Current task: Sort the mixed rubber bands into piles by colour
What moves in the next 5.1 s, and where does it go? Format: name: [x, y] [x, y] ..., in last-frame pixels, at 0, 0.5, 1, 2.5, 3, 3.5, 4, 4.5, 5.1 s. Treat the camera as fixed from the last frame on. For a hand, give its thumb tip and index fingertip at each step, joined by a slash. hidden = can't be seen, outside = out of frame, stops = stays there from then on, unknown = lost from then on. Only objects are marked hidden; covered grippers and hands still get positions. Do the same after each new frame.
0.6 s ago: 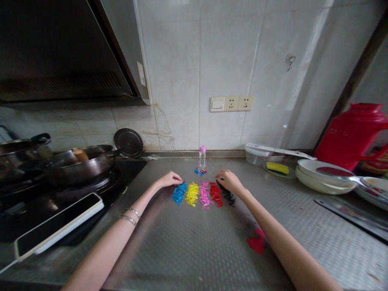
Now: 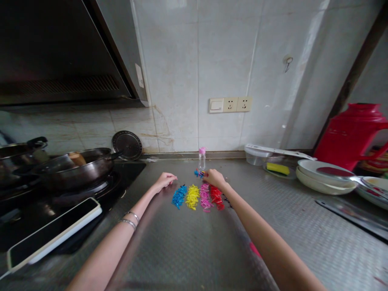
blue rubber band: hidden [202, 174] [184, 184] hidden hidden hidden hidden hidden hidden
blue rubber band: hidden hidden hidden [197, 175] [179, 188] hidden hidden hidden hidden
black rubber band: hidden hidden hidden hidden hidden hidden [202, 174] [211, 172] [226, 180]
left hand: [177, 178]/[177, 180] [177, 178]/[177, 181] [177, 176]/[177, 179] [196, 176]/[196, 177] [179, 186]/[179, 186] [179, 177]/[179, 180] [178, 179]/[178, 180] [177, 180]/[177, 181] [180, 177]/[180, 177]
right hand: [205, 178]/[205, 178] [205, 176]/[205, 177] [186, 185]/[185, 184] [227, 179]/[225, 180] [224, 177]/[222, 177] [208, 174]/[207, 175] [205, 175]/[204, 175] [213, 173]/[213, 174] [227, 181]/[227, 181]

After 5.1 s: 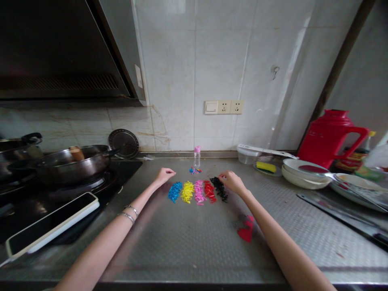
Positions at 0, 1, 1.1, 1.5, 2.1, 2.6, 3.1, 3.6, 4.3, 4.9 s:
pink rubber band: hidden hidden hidden [193, 172] [191, 172] [197, 181] hidden hidden hidden hidden
left hand: [176, 174]/[176, 174] [193, 173]/[193, 174] [195, 173]/[193, 174] [192, 173]/[192, 174] [190, 172]/[190, 174] [196, 180]/[197, 180] [174, 168]/[175, 171] [175, 169]/[176, 173] stops
right hand: [220, 177]/[220, 178] [221, 178]/[222, 181] [221, 179]/[222, 181] [222, 179]/[223, 181] [222, 179]/[223, 182] [224, 177]/[225, 180] [223, 177]/[224, 179] [204, 173]/[202, 172] [192, 172]/[191, 173] [194, 171]/[191, 171]

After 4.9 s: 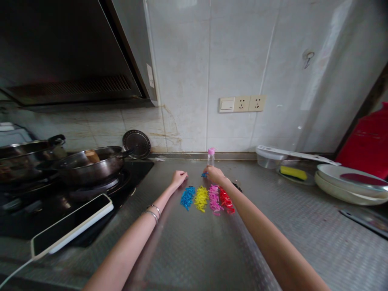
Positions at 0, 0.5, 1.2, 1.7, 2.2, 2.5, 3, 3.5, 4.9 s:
blue rubber band: hidden [205, 174] [194, 180] hidden hidden hidden hidden hidden hidden
blue rubber band: hidden hidden hidden hidden [204, 173] [205, 173] [199, 175] [187, 187] hidden
left hand: [187, 174]/[188, 178] [187, 174]/[188, 178] [187, 173]/[188, 178] [187, 174]/[188, 178] [202, 173]/[201, 174] [203, 174]/[204, 175] [198, 173]/[199, 174] [187, 186]/[187, 186] [182, 173]/[181, 175]
right hand: [207, 174]/[204, 174] [206, 175]/[205, 176] [196, 181]/[195, 181] [204, 181]/[200, 180] [226, 173]/[222, 170] [227, 172]/[223, 170] [228, 173]/[224, 171] [227, 176]/[223, 174] [213, 174]/[212, 173]

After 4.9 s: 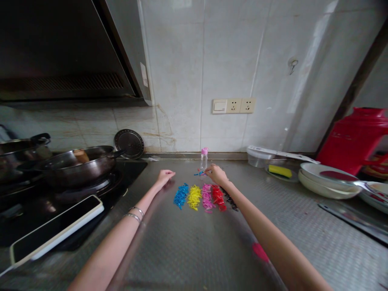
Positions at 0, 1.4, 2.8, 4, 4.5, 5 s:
red rubber band: [205, 173] [215, 182] hidden hidden hidden hidden
left hand: [175, 173]/[175, 175] [195, 175]/[196, 177] [179, 169]/[179, 175] [176, 171]/[178, 176] stops
right hand: [206, 173]/[205, 173] [215, 181]/[213, 182] [218, 180]/[216, 180] [209, 175]/[209, 175] [210, 173]/[211, 175] [213, 172]/[212, 173]

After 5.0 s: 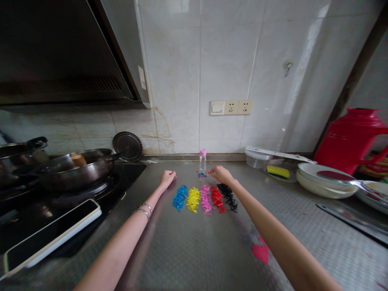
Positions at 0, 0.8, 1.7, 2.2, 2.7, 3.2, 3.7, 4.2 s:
red rubber band: [209, 172] [206, 174] [213, 184] hidden hidden hidden hidden hidden
yellow rubber band: hidden [196, 176] [194, 186] hidden hidden hidden hidden hidden
blue rubber band: hidden hidden hidden hidden hidden [200, 175] [199, 175] [186, 184]
left hand: [175, 173]/[176, 178] [197, 179]/[196, 176] [193, 187]/[196, 187] [192, 184]/[194, 184] [194, 181]/[194, 182] [199, 176]/[198, 177] [198, 176]/[198, 177] [187, 183]/[187, 184]
right hand: [211, 174]/[211, 174] [207, 175]/[206, 174] [217, 185]/[215, 184] [220, 186]/[212, 186] [220, 185]/[212, 187] [221, 180]/[215, 183] [219, 179]/[215, 181] [210, 176]/[208, 178]

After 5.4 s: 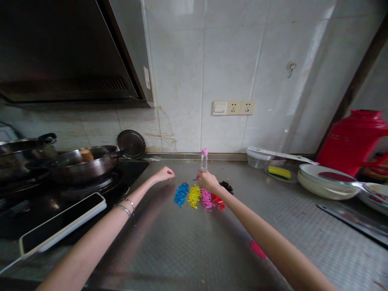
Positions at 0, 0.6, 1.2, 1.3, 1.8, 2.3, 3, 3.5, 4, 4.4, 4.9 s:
blue rubber band: [195, 179] [187, 180] hidden hidden hidden hidden hidden hidden hidden hidden hidden
pink rubber band: hidden hidden [202, 173] [202, 173] [201, 175] [206, 185] hidden hidden hidden hidden hidden
blue rubber band: hidden hidden hidden hidden hidden hidden [203, 173] [203, 173] [202, 173] [187, 172] [179, 189]
left hand: [174, 176]/[174, 179] [187, 177]/[189, 176] [201, 175]/[201, 176] [200, 174]/[201, 175] [200, 176]/[201, 177] [205, 186]/[207, 187] [195, 173]/[196, 174] [201, 175]/[201, 176] [201, 172]/[202, 174] [187, 172]/[188, 174] [177, 190]/[178, 192]
right hand: [198, 179]/[197, 180] [204, 176]/[201, 176] [223, 179]/[220, 179] [224, 179]/[220, 179] [219, 176]/[215, 176] [208, 176]/[206, 176] [210, 175]/[209, 176] [214, 183]/[209, 183] [220, 183]/[216, 184] [221, 177]/[218, 176] [209, 174]/[208, 174]

